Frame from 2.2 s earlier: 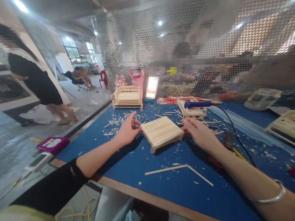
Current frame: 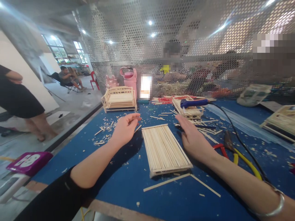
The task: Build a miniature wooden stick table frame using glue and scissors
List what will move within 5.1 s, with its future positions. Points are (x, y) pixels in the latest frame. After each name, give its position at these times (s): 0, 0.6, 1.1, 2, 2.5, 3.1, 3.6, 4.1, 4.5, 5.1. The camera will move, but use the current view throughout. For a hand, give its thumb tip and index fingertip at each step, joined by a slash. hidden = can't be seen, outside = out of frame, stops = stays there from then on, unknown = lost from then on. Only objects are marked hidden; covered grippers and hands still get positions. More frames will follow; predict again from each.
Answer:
slatted wooden miniature table frame: (165, 149) (165, 149) (160, 141) stops
left hand: (137, 119)/(140, 116) (141, 133)/(145, 134) (142, 132)/(144, 134) (126, 129)/(125, 129) (129, 129)/(129, 130) (136, 131)/(139, 133) (126, 129)/(134, 127) (129, 128)/(133, 127) (130, 127)/(132, 125) (130, 126)/(133, 124)
right hand: (183, 133)/(173, 119) (188, 171)/(191, 159) (179, 156)/(190, 157) (190, 133)/(189, 137) (198, 128)/(198, 130) (197, 112)/(195, 117) (156, 106)/(156, 104) (149, 111)/(149, 108) (151, 111)/(150, 108) (148, 112)/(147, 108)

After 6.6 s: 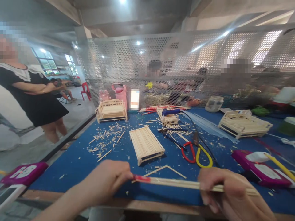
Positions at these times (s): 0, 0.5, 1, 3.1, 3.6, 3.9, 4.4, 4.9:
red and clear plastic chopstick wrapper: (138, 178) (107, 155) (87, 140) stops
long round wooden stick: (191, 184) (182, 162) (161, 146) (160, 136) (160, 144) stops
long round wooden stick: (191, 187) (178, 150) (176, 173) stops
left hand: (131, 166)/(122, 179) (101, 124)/(96, 119) (143, 117)/(146, 117) (144, 171)/(151, 176) (137, 125)/(140, 122) (138, 127)/(141, 123) (138, 126)/(142, 123) (119, 112)/(119, 103)
right hand: (228, 183)/(199, 191) (191, 165)/(178, 164) (170, 146)/(165, 149) (165, 145)/(164, 144) (165, 151)/(163, 152) (166, 152)/(162, 154) (168, 153)/(165, 153) (165, 151)/(164, 153)

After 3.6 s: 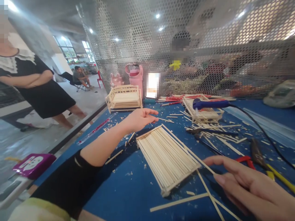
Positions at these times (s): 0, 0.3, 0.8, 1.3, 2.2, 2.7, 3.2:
long round wooden stick: (190, 152) (189, 152) (190, 153) (190, 154) (212, 202) (212, 202) (208, 168)
left hand: (155, 119)/(159, 115) (157, 122)/(161, 117) (157, 121)/(162, 117) (131, 100)/(132, 87) unknown

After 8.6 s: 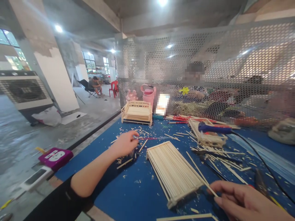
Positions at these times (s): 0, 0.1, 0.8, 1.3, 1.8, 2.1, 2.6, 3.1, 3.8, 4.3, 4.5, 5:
red and clear plastic chopstick wrapper: (143, 138) (127, 122) hidden hidden hidden hidden hidden hidden hidden hidden hidden hidden
long round wooden stick: hidden (198, 175) (198, 173) (199, 172) (197, 169) (196, 169) (193, 168) (186, 154) (191, 152) (185, 154) stops
left hand: (135, 140)/(139, 137) (118, 122)/(119, 119) (162, 134)/(162, 139) (159, 134)/(161, 140) (160, 133)/(162, 140) (161, 133)/(163, 141) (157, 132)/(159, 141) (148, 143)/(153, 150) (154, 126)/(155, 129) (158, 138)/(157, 145) (159, 142)/(158, 148) (161, 143)/(159, 147)

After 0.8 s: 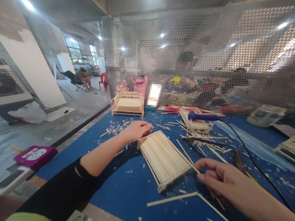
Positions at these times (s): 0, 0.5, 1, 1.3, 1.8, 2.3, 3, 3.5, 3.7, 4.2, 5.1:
long round wooden stick: (185, 158) (186, 158) (184, 155) (183, 155) (181, 155) (175, 142) (180, 140) (174, 143) stops
left hand: (152, 125)/(152, 130) (148, 124)/(151, 131) (149, 124)/(152, 131) (150, 123)/(153, 131) (146, 123)/(149, 132) (137, 135)/(143, 141) (144, 118)/(145, 120) (148, 129)/(148, 136) (149, 132)/(148, 139) (151, 133)/(149, 137) (151, 134)/(149, 137)
right hand: (191, 173)/(192, 173) (192, 171)/(196, 171) (190, 168)/(195, 169) (188, 166)/(195, 171) (187, 166)/(196, 174) (182, 153)/(190, 155) (196, 147)/(192, 150) (191, 147)/(187, 149) (189, 147)/(186, 150) (190, 145)/(185, 148) (189, 145)/(184, 148)

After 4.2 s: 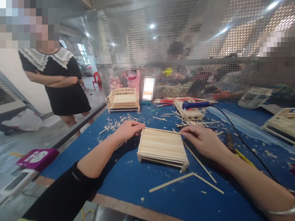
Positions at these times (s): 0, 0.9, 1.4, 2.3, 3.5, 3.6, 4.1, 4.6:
long round wooden stick: (169, 131) (169, 131) (169, 132) (169, 132) (179, 129) (181, 128) (156, 112) (189, 114)
dark blue-handled cutting pliers: hidden hidden hidden hidden hidden hidden (190, 128) (211, 97)
left hand: (147, 126)/(146, 130) (147, 127)/(145, 130) (147, 127)/(146, 130) (147, 128)/(146, 131) (178, 131)/(175, 136) (174, 128)/(172, 134) (152, 116)/(150, 126) (187, 116)/(185, 124)
right hand: (184, 132)/(180, 136) (183, 132)/(179, 136) (182, 133)/(180, 136) (182, 133)/(179, 136) (184, 132)/(180, 135) (190, 127)/(186, 121) (189, 133)/(194, 138) (212, 108)/(215, 117)

